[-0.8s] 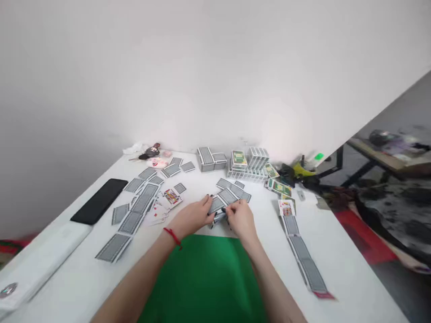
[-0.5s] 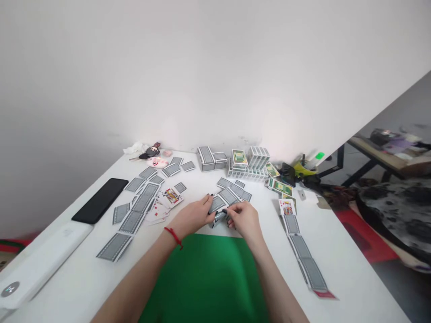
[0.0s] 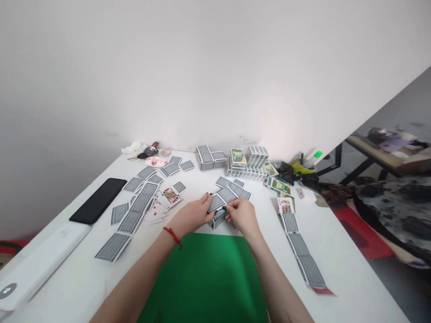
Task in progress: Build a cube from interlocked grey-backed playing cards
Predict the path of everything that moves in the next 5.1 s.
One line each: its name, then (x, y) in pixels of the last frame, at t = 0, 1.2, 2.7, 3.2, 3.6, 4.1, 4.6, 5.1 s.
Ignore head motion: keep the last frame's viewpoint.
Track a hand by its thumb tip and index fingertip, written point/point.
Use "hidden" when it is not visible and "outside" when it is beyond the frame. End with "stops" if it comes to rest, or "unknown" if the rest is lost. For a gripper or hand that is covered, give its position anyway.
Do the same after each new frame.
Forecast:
right hand: (227, 207)/(225, 211) (221, 227)/(218, 224) (220, 225)/(225, 213) (221, 226)/(224, 211) (221, 226)/(221, 210) (223, 227)/(218, 212) (223, 228)/(216, 212) (222, 225)/(214, 210)

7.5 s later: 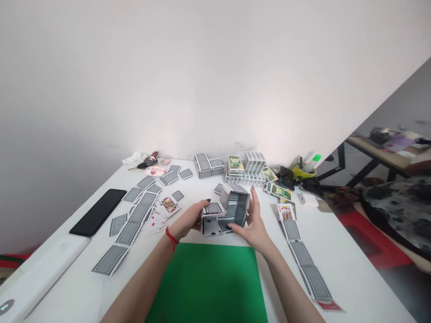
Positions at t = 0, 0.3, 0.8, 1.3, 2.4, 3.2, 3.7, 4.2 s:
L-shaped box of interlocked grey-backed cards: (226, 215) (225, 225) (227, 220) (227, 216) (230, 214) stops
left hand: (209, 202)/(212, 215) (213, 204)/(218, 211) (213, 227)/(224, 219) (211, 224)/(220, 215) (224, 217)/(227, 222) (223, 217)/(220, 227) (223, 218)/(219, 227) (223, 219)/(217, 226)
right hand: (231, 223)/(253, 190) (232, 208)/(235, 195) (229, 202)/(226, 195) (220, 230)/(225, 214) (220, 236)/(219, 219) (220, 236)/(219, 221) stops

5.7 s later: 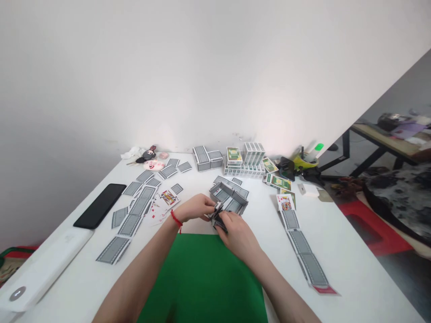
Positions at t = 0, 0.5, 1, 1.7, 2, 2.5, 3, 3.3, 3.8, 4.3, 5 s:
left hand: (217, 212)/(217, 218) (217, 213)/(219, 218) (221, 211)/(221, 217) (223, 211)/(221, 217) (226, 211)/(220, 216) (225, 211)/(219, 217) (225, 211)/(218, 218) (222, 210)/(218, 218) (220, 210)/(214, 216) stops

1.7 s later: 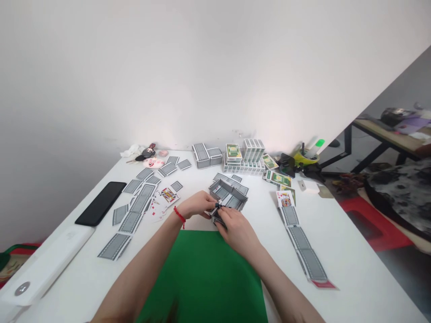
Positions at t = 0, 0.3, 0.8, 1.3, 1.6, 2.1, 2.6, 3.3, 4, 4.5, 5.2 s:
left hand: (222, 208)/(220, 214) (225, 208)/(219, 213) (224, 207)/(218, 214) (224, 208)/(218, 215) (221, 207)/(218, 215) (220, 207)/(213, 213) (216, 208)/(210, 209) (217, 205)/(216, 213) (214, 212)/(212, 223) (214, 220)/(224, 213) (216, 211)/(214, 223)
right hand: (218, 222)/(216, 214) (218, 222)/(216, 216) (218, 222)/(216, 219) (218, 222)/(218, 221) (218, 222)/(218, 222) (218, 221)/(218, 222) (218, 221)/(218, 222) (216, 221)/(215, 220) (216, 220)/(215, 224) (220, 219)/(217, 222) (220, 219)/(218, 220)

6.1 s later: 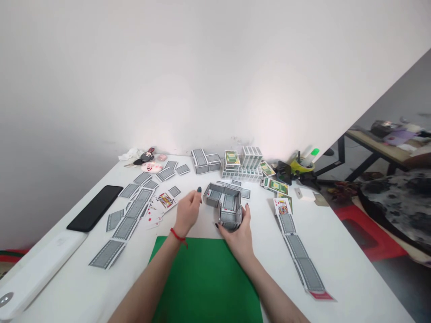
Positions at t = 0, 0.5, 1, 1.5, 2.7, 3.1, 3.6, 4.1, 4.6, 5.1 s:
L-shaped box of interlocked grey-backed cards: (226, 204) (223, 209) (215, 215) (215, 212) (212, 212) (213, 213) (212, 203) (216, 211) stops
left hand: (200, 193)/(203, 204) (208, 206)/(207, 187) (193, 188)/(197, 206) (203, 191)/(209, 192) (220, 228)/(227, 213) (208, 235)/(201, 193) (195, 189)/(205, 190) (194, 211)/(195, 192) (212, 228)/(204, 199) (214, 196)/(224, 183)
right hand: (221, 224)/(248, 205) (246, 213)/(251, 202) (241, 191)/(241, 212) (227, 195)/(223, 192) (226, 198)/(222, 193) (226, 211)/(224, 194) (233, 196)/(230, 194) (243, 195)/(235, 193) (237, 197)/(234, 197) (252, 204)/(248, 215)

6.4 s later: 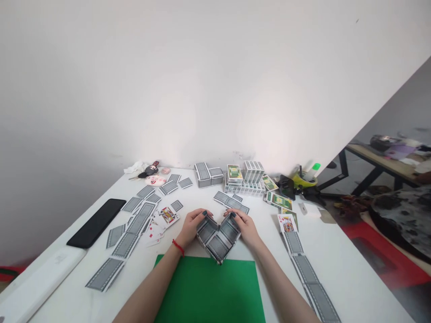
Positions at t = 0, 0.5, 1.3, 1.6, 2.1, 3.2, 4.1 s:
L-shaped box of interlocked grey-backed cards: (218, 240) (217, 230) (220, 236) stops
flat T-shaped panel of grey-backed cards: (232, 203) (230, 203) (234, 204) (240, 196) (223, 231) (220, 242) (222, 241)
left hand: (206, 214)/(211, 216) (200, 209)/(207, 212) (200, 207)/(210, 210) (195, 203)/(199, 199) (205, 209)/(206, 207) (207, 231)/(197, 227) (211, 260)/(219, 221)
right hand: (234, 214)/(227, 212) (242, 205)/(238, 201) (242, 211)/(243, 207) (250, 205)/(250, 204) (238, 234)/(240, 236) (234, 245)/(236, 249) (236, 242)/(239, 247)

